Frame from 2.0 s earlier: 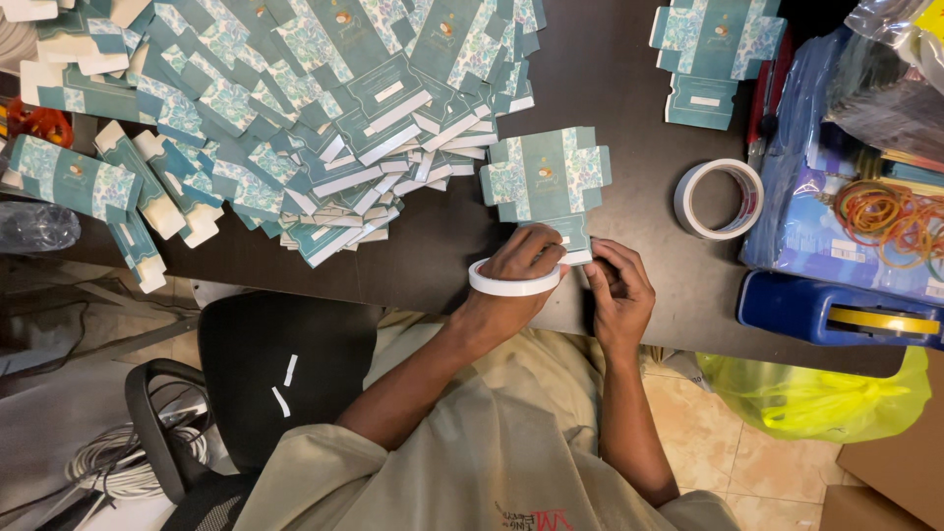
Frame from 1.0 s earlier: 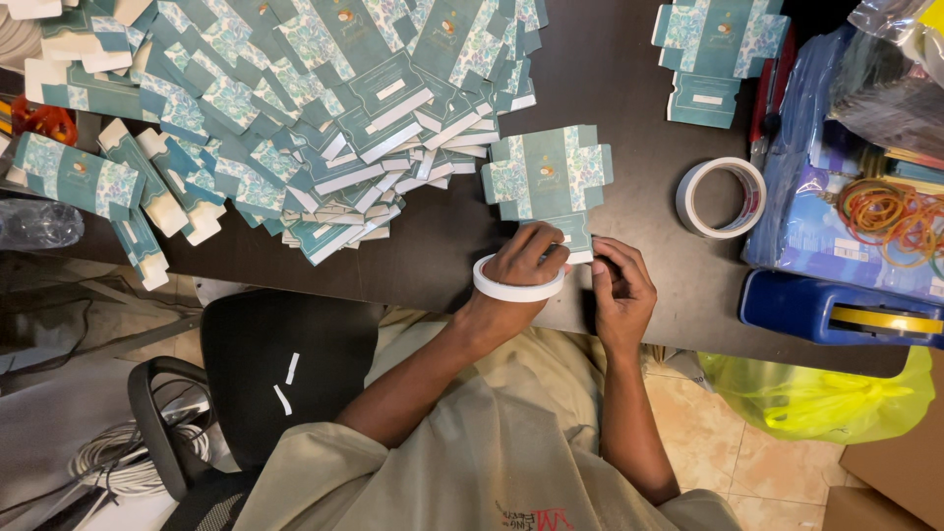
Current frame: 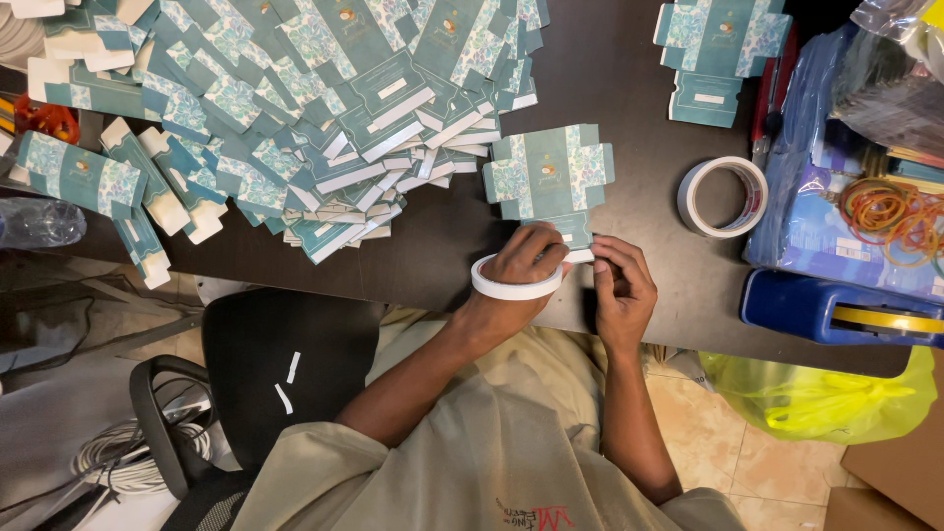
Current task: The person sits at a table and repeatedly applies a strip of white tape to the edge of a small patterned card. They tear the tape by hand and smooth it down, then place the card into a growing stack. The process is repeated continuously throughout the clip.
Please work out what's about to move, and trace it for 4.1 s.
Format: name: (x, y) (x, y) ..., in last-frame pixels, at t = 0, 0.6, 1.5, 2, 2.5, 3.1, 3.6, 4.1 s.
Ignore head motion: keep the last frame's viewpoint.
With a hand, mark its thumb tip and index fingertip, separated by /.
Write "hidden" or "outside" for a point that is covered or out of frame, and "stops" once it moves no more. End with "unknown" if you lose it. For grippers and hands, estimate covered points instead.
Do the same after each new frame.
narrow white tape roll: (516, 276) (521, 278) (489, 269) (472, 279) stops
left hand: (569, 262)/(562, 255) (570, 259)/(560, 259) (550, 261)/(551, 247) (527, 260)/(546, 247) (527, 258)/(546, 247) (528, 259)/(546, 247) (529, 261)/(545, 249) (516, 260)/(544, 253)
right hand: (601, 259)/(598, 246) (601, 258)/(598, 245) (594, 248)/(597, 245) (594, 247)/(599, 244) (593, 247)/(598, 244) (593, 248)/(599, 245) (534, 256)/(570, 222) (531, 254)/(565, 221)

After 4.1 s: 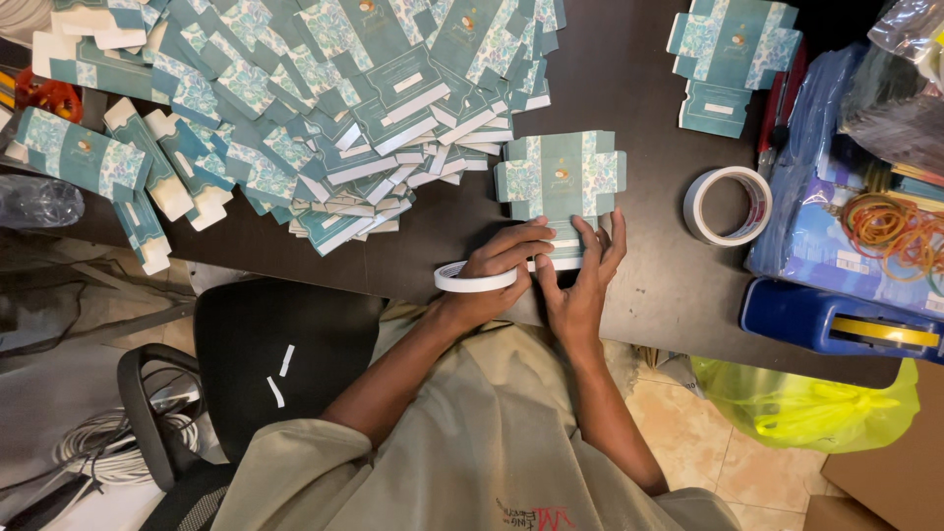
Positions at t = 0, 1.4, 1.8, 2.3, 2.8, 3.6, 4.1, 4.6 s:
narrow white tape roll: (475, 276) (487, 262) (501, 270) (411, 264) (341, 224) (491, 300) (483, 301) (495, 287)
teal floral card: (561, 189) (560, 188) (559, 186) (502, 144) (366, 73) stops
left hand: (524, 256)/(553, 250) (560, 254)/(553, 235) (558, 239)/(564, 228) (488, 207)/(492, 203) (385, 160)/(393, 134) (529, 292)/(561, 235) (550, 280)/(557, 273) (568, 261)/(567, 251)
right hand: (539, 251)/(574, 220) (613, 261)/(611, 228) (619, 264)/(611, 228) (618, 267)/(609, 234) (616, 263)/(602, 234) (537, 307)/(548, 284) (575, 280)/(586, 269) (617, 261)/(621, 246)

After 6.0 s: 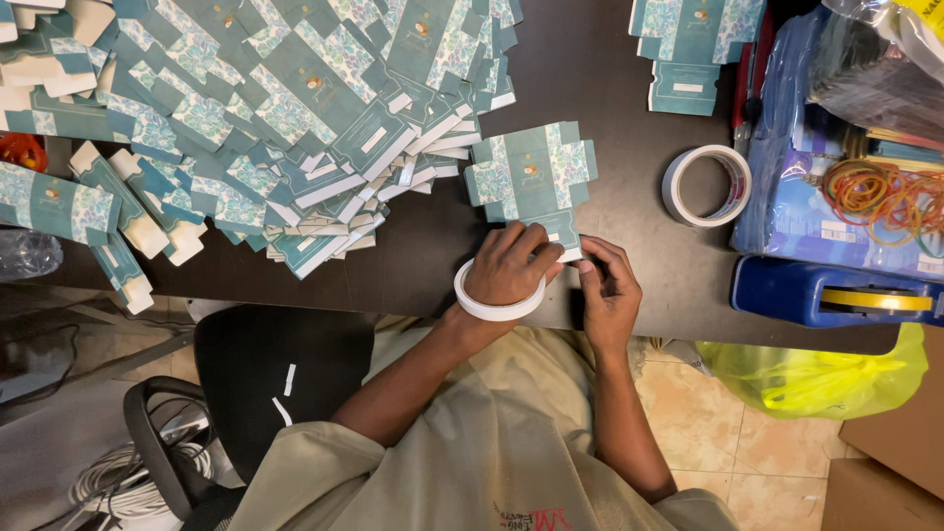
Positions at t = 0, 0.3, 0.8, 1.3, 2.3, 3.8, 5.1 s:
narrow white tape roll: (500, 288) (499, 287) (499, 288) (499, 287) (454, 287) (454, 287) (462, 286)
left hand: (565, 257)/(552, 257) (564, 256)/(551, 258) (566, 257)/(551, 260) (566, 257)/(547, 261) (516, 257)/(535, 252) (509, 263)/(534, 255) (536, 274)/(536, 244)
right hand: (585, 259)/(585, 242) (586, 258)/(586, 241) (592, 251)/(583, 241) (578, 246)/(581, 241) (578, 247)/(583, 246) (519, 259)/(556, 224) (581, 260)/(578, 229)

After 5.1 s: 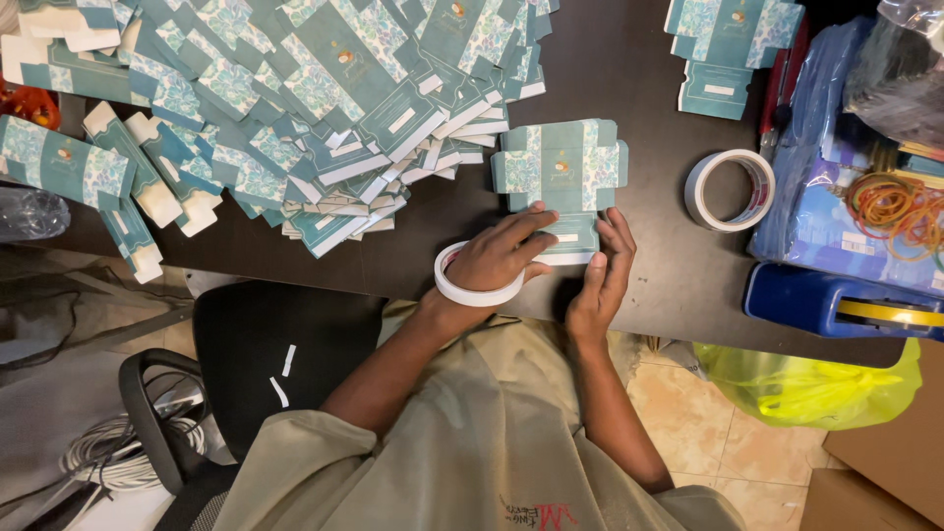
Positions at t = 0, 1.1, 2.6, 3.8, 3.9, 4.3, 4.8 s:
narrow white tape roll: (478, 273) (333, 267) (502, 286) (517, 270) stops
teal floral card: (561, 180) (452, 115) (347, 21) stops
left hand: (553, 266)/(556, 236) (391, 166)/(406, 160) (561, 283)/(576, 287) (571, 259)/(569, 253) (573, 259)/(570, 253) (576, 258)/(571, 253) (575, 251)/(570, 254)
right hand: (603, 254)/(601, 223) (616, 259)/(624, 226) (571, 290)/(569, 271) (597, 258)/(605, 239) (596, 258)/(606, 241) (599, 257)/(605, 240) (604, 257)/(603, 241)

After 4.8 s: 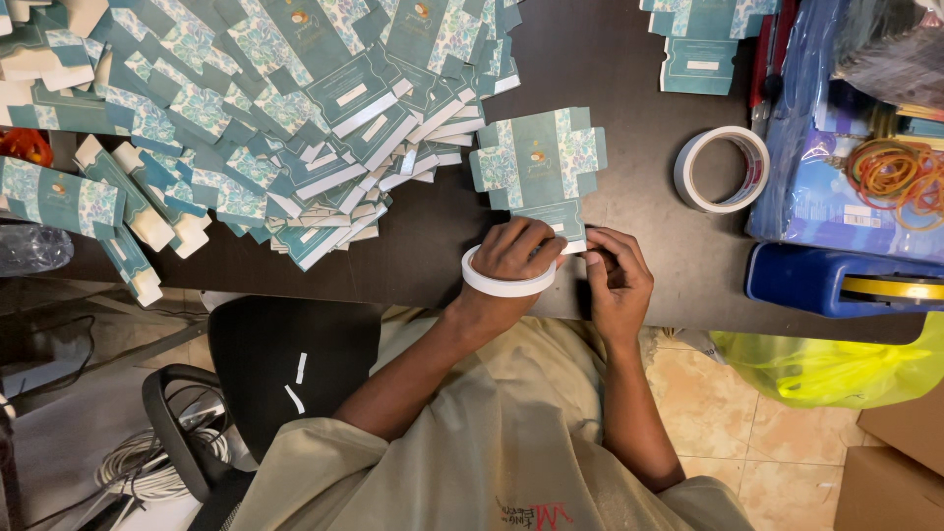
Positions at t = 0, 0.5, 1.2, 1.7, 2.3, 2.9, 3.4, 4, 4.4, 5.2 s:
narrow white tape roll: (509, 268) (509, 270) (467, 263) (455, 263) (456, 264) (459, 268) (458, 269) (455, 277) (466, 258) (268, 282)
teal floral card: (540, 171) (539, 170) (541, 171) (540, 172) (541, 172) (541, 174) (543, 172) (542, 173) (544, 173) (353, 72)
left hand: (560, 246)/(556, 249) (561, 247)/(554, 252) (525, 250)/(534, 233) (514, 243)/(532, 230) (512, 245)/(532, 230) (518, 249)/(531, 230) (507, 251)/(529, 230) (513, 262)/(533, 233) (535, 269)/(526, 235) (315, 178)/(319, 166)
right hand: (592, 250)/(591, 233) (597, 238)/(588, 233) (585, 238)/(590, 233) (587, 237)/(591, 232) (589, 238)/(591, 233) (528, 250)/(559, 216) (519, 247)/(554, 215) (563, 247)/(562, 219) (606, 251)/(590, 224) (608, 251)/(588, 228)

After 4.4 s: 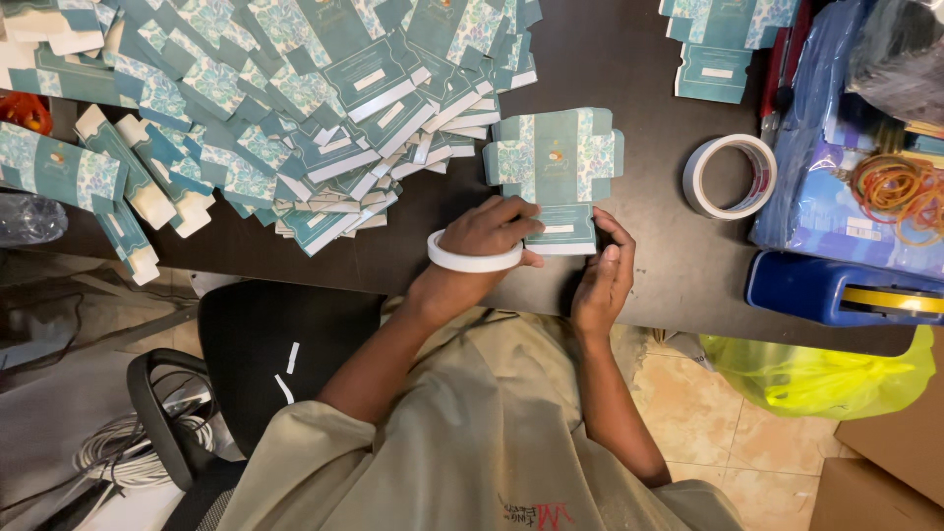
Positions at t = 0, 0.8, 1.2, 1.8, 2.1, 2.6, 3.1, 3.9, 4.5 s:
narrow white tape roll: (475, 249) (287, 257) (451, 284) (484, 284) (489, 287) (501, 277) (504, 276) (508, 270) (493, 265)
teal floral card: (556, 170) (379, 51) (354, 14) stops
left hand: (544, 264)/(536, 229) (340, 154)/(346, 142) (511, 271)/(528, 197) (561, 276)/(563, 265) (568, 267)/(556, 259) (573, 252)/(559, 245) (575, 252)/(561, 245) (571, 255)/(557, 244) (574, 267)/(562, 242)
right hand: (617, 248)/(601, 221) (618, 249)/(598, 225) (567, 272)/(552, 251) (583, 273)/(595, 264) (604, 264)/(609, 257) (595, 252)/(601, 238) (594, 249)/(599, 236) (598, 249)/(598, 236) (591, 240)/(598, 239)

